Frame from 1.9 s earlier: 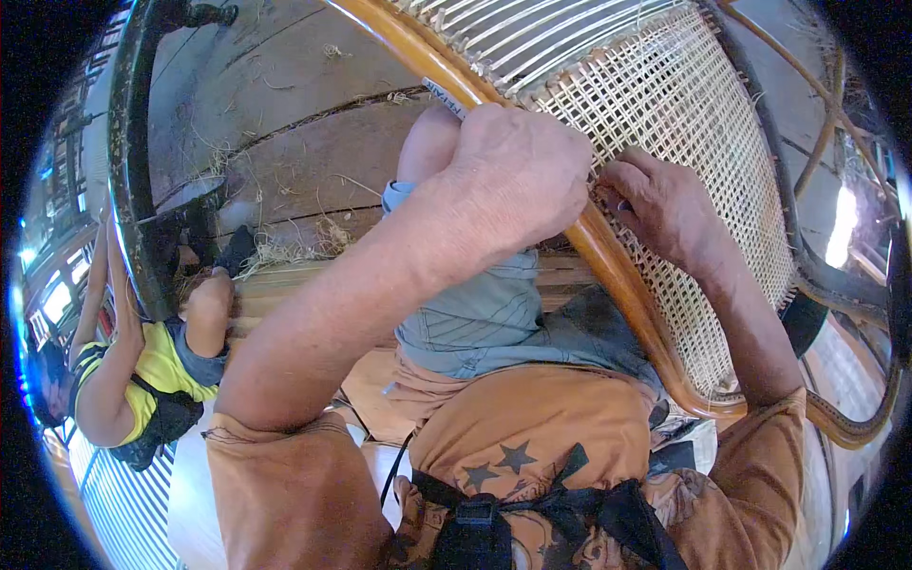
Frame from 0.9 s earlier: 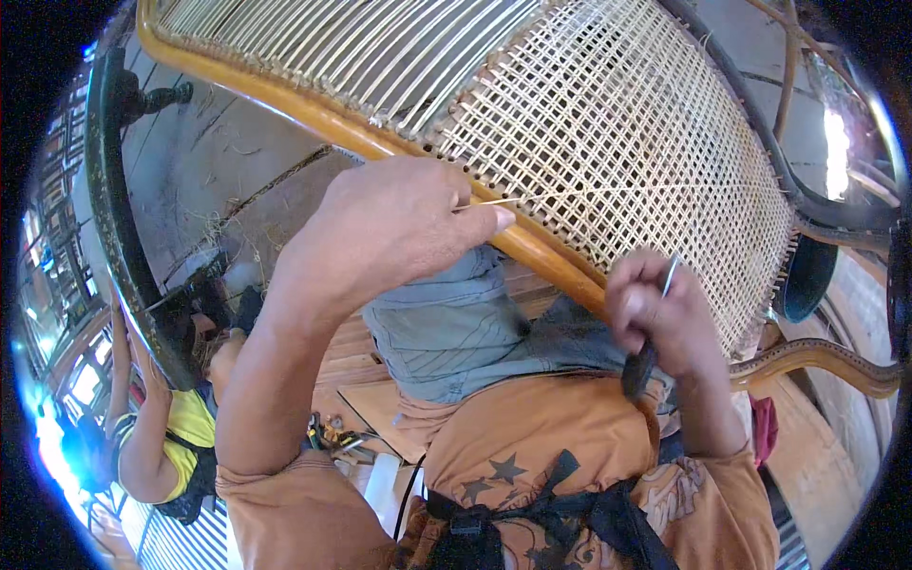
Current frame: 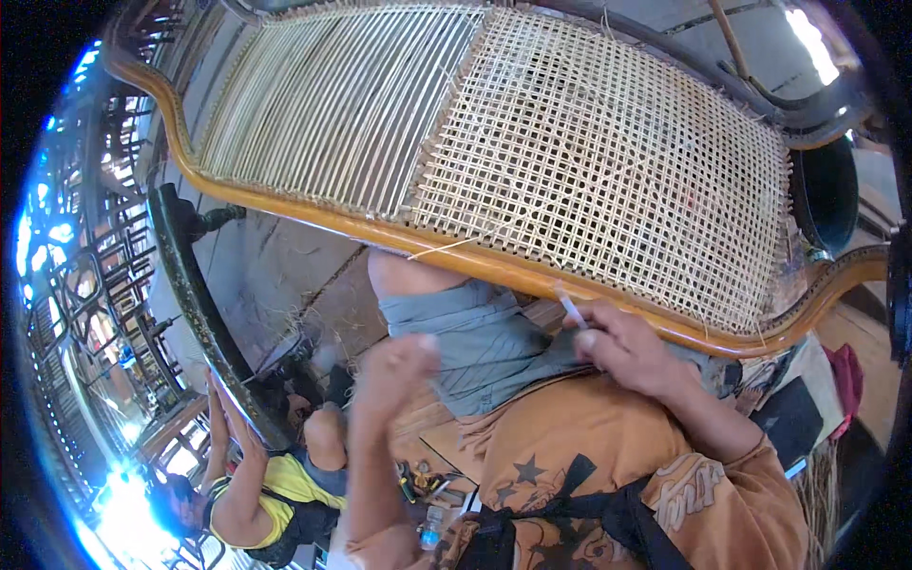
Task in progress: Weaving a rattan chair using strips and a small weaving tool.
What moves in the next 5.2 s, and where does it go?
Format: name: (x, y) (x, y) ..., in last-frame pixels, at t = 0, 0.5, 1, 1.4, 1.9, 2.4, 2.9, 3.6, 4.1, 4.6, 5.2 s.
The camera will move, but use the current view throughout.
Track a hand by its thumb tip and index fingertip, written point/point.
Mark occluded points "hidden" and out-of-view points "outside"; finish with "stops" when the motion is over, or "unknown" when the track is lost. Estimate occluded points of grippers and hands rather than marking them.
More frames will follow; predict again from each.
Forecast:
small knife with black wrapped handle: (581, 322) (515, 333) (514, 334) (521, 337) (531, 333) (539, 329) (391, 286) (389, 291) (398, 299) (403, 298) (477, 317)
black-handled pruning shears: hidden hidden (678, 432) (678, 432) (657, 414) (671, 408) (692, 399) (505, 312) (455, 302) (623, 169) (666, 415)
thin pale rattan strand: (445, 248) (445, 248) (445, 248) (445, 248) (445, 248) (445, 248) (423, 242) (415, 254) (424, 246) (424, 247) hidden
left hand: (428, 341)/(431, 353) (487, 289)/(517, 309) (505, 292)/(520, 308) (520, 294)/(529, 316) (579, 325)/(563, 327) (549, 328)/(540, 322) (398, 247)/(396, 251) (399, 262)/(399, 262) (394, 263)/(395, 269) (394, 264)/(395, 267) (486, 282)/(489, 285)
right hand: (576, 340)/(571, 321) (648, 355)/(659, 325) (717, 411)/(719, 406) (721, 421)/(718, 422) (653, 419)/(661, 413) (648, 433)/(651, 427) (698, 413)/(702, 366) (439, 290)/(492, 335) (435, 310)/(479, 322) (617, 172)/(641, 172) (739, 397)/(752, 390)

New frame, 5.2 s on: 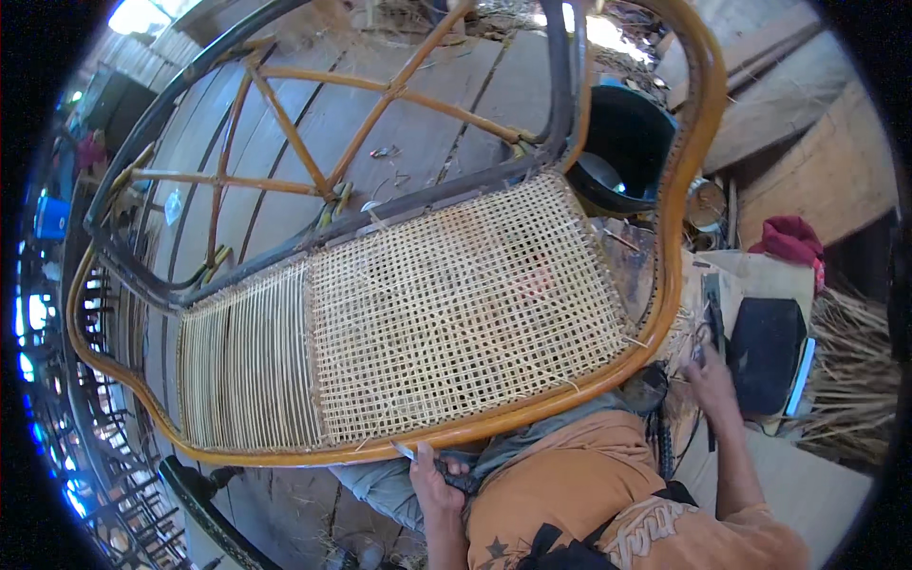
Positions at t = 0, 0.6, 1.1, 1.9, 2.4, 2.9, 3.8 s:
small knife with black wrapped handle: (435, 469) (447, 462) (429, 465) (436, 470) (435, 461) (446, 466) (495, 471)
left hand: (424, 444)/(431, 444) (417, 436)/(426, 433) (412, 435)/(400, 435) (413, 440)/(421, 445) (420, 426)/(401, 434) (422, 443)/(445, 451) (476, 450)/(494, 454)
right hand: (687, 363)/(699, 344) (664, 413)/(677, 387) (649, 231)/(651, 222) (639, 197)/(637, 197) (658, 199)/(657, 195) (708, 221)/(707, 226) (643, 230)/(639, 224)

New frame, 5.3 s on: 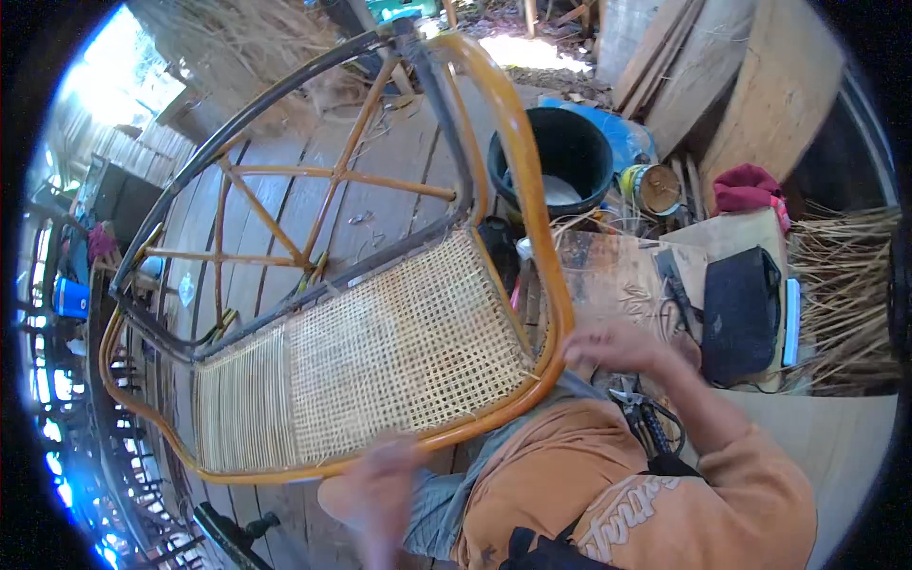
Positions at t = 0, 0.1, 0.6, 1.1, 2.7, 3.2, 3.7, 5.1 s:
small knife with black wrapped handle: hidden (474, 427) (312, 479) (308, 470) (504, 417) (510, 418) (479, 419) (401, 503)
round dark metal tin lid: (613, 382) hidden hidden hidden (612, 375) (573, 371) (464, 389) (483, 366)
long thin rattan strip: (570, 228) (535, 300) (365, 354) (371, 373) (558, 334) (580, 359) (490, 340) (476, 398)
left hand: (406, 449)/(401, 437) (470, 434)/(465, 426) (312, 478)/(309, 478) (310, 475)/(307, 479) (523, 415)/(523, 421) (531, 416)/(532, 421) (487, 397)/(494, 411) (422, 501)/(428, 500)
right hand: (571, 358)/(565, 351) (537, 385)/(530, 382) (409, 263)/(409, 270) (436, 247)/(433, 250) (622, 364)/(626, 350) (608, 348)/(607, 339) (508, 370)/(506, 358) (490, 349)/(483, 336)

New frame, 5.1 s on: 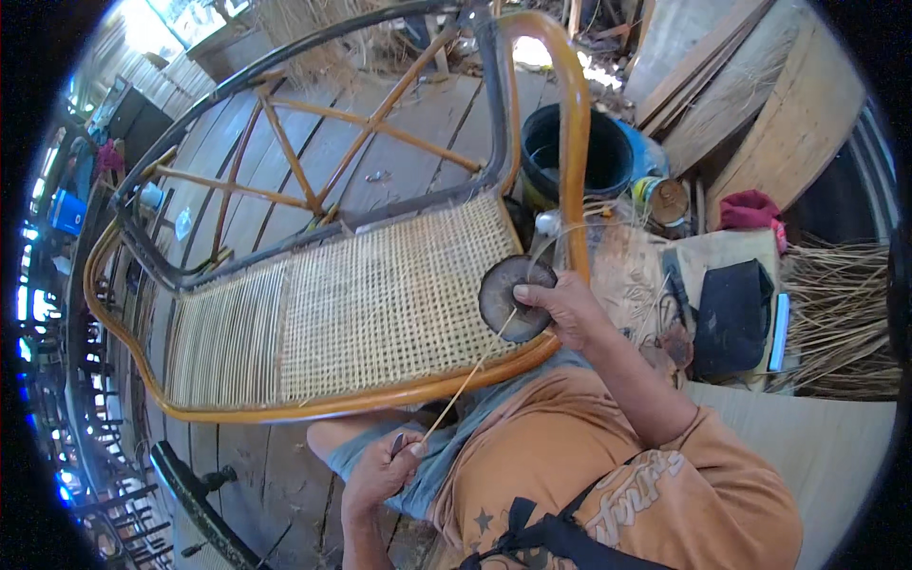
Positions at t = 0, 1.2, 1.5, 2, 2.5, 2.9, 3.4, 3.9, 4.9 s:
small knife with black wrapped handle: (395, 450) (386, 375) (386, 366) (452, 413) (429, 400) (424, 365) (315, 430) (427, 414) (520, 359)
black-handled pruning shears: (625, 380) (625, 380) (625, 380) (625, 380) (625, 380) (625, 380) (625, 380) (625, 380) (596, 367)
round dark metal tin lid: (517, 298) (536, 371) (553, 347) (487, 358) (432, 358) (433, 311) (557, 65) (649, 313) (642, 321)
long thin rattan strip: (496, 339) (353, 217) (379, 306) (460, 310) (432, 304) (440, 260) (450, 190) (506, 309) (528, 330)
left hand: (419, 449)/(423, 451) (388, 334)/(392, 339) (388, 327)/(395, 329) (472, 391)/(473, 397) (446, 381)/(449, 390) (441, 352)/(446, 371) (316, 418)/(313, 423) (424, 374)/(425, 374) (531, 324)/(533, 321)
right hand: (519, 290)/(511, 279) (539, 370)/(528, 357) (553, 340)/(549, 330) (491, 332)/(494, 330) (448, 355)/(448, 336) (436, 300)/(435, 291) (587, 63)/(597, 40) (661, 295)/(666, 290) (597, 395)/(586, 369)

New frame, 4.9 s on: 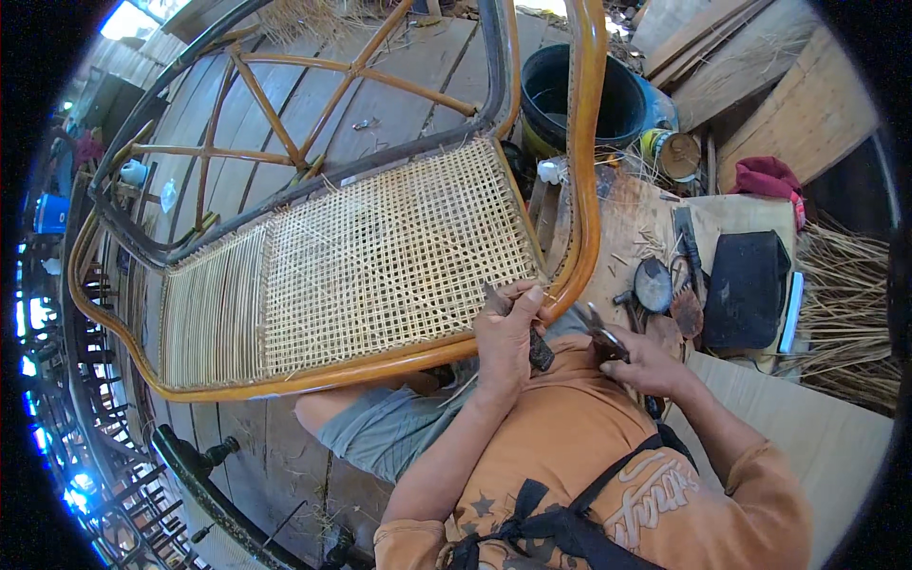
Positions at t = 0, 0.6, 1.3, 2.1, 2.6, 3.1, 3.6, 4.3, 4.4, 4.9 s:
small knife with black wrapped handle: (520, 328) (482, 335) (400, 377) hidden hidden hidden (435, 402) (487, 376) (488, 377) (466, 347)
black-handled pruning shears: (606, 339) (645, 373) hidden hidden hidden hidden hidden (633, 375) stops
long thin rattan strip: (530, 295) (498, 293) hidden hidden hidden hidden hidden (602, 153) (596, 154) (532, 222)
left hand: (534, 289)/(535, 284) (488, 296)/(493, 295) (401, 354)/(417, 355) (379, 354)/(386, 352) (369, 330)/(373, 327) (359, 365)/(363, 362) (411, 413)/(417, 409) (501, 372)/(498, 366) (502, 373)/(499, 367) (485, 349)/(481, 344)
right hand: (604, 368)/(593, 338) (624, 352)/(635, 329) (519, 354)/(517, 345) (470, 247)/(475, 256) (491, 250)/(493, 260) (484, 251)/(481, 258) (445, 376)/(437, 377) (735, 168)/(730, 171) (717, 178)/(713, 179) (482, 326)/(474, 327)

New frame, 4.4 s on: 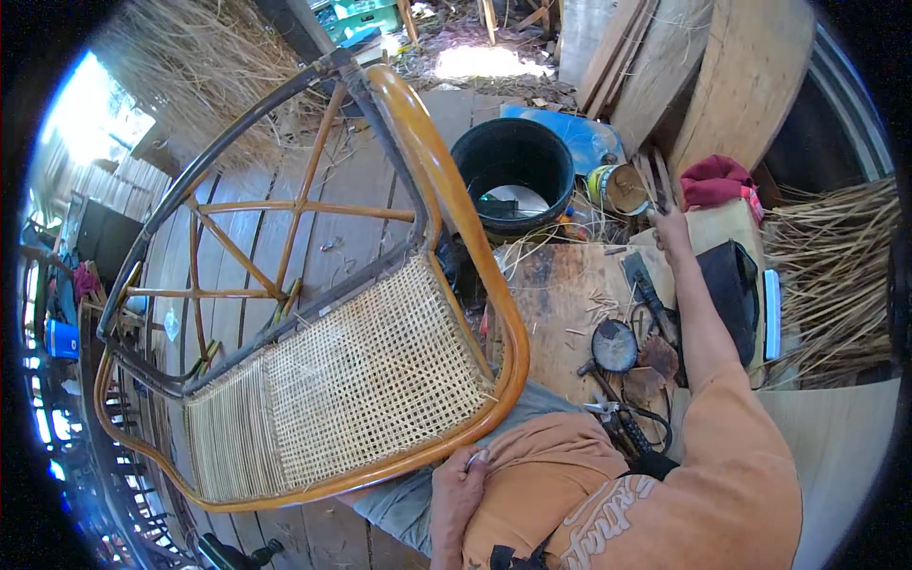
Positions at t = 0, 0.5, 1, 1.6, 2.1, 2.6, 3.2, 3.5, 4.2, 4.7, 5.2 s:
small knife with black wrapped handle: (472, 462) (447, 443) (363, 514) (334, 492) (332, 505) (369, 524) (348, 525) (322, 500) (325, 508) (329, 502) (352, 327)
long thin rattan strip: (524, 242) (472, 335) (404, 409) (391, 393) (391, 394) (410, 401) (397, 405) (380, 397) (370, 380) (362, 290) (362, 298)
left hand: (481, 457)/(480, 451) (460, 443)/(459, 437) (367, 504)/(367, 503) (340, 485)/(342, 493) (343, 498)/(346, 507) (378, 521)/(379, 529) (355, 516)/(359, 522) (326, 491)/(330, 498) (324, 490)/(328, 499) (326, 476)/(330, 479) (361, 327)/(360, 333)
right hand: (656, 208)/(653, 210) (454, 425)/(448, 427) (440, 314)/(440, 314) (445, 287)/(446, 286) (443, 291)/(446, 294) (446, 278)/(446, 277) (452, 273)/(452, 269) (449, 268)/(451, 269) (429, 262)/(436, 262) (407, 215)/(404, 203) (387, 275)/(388, 272)

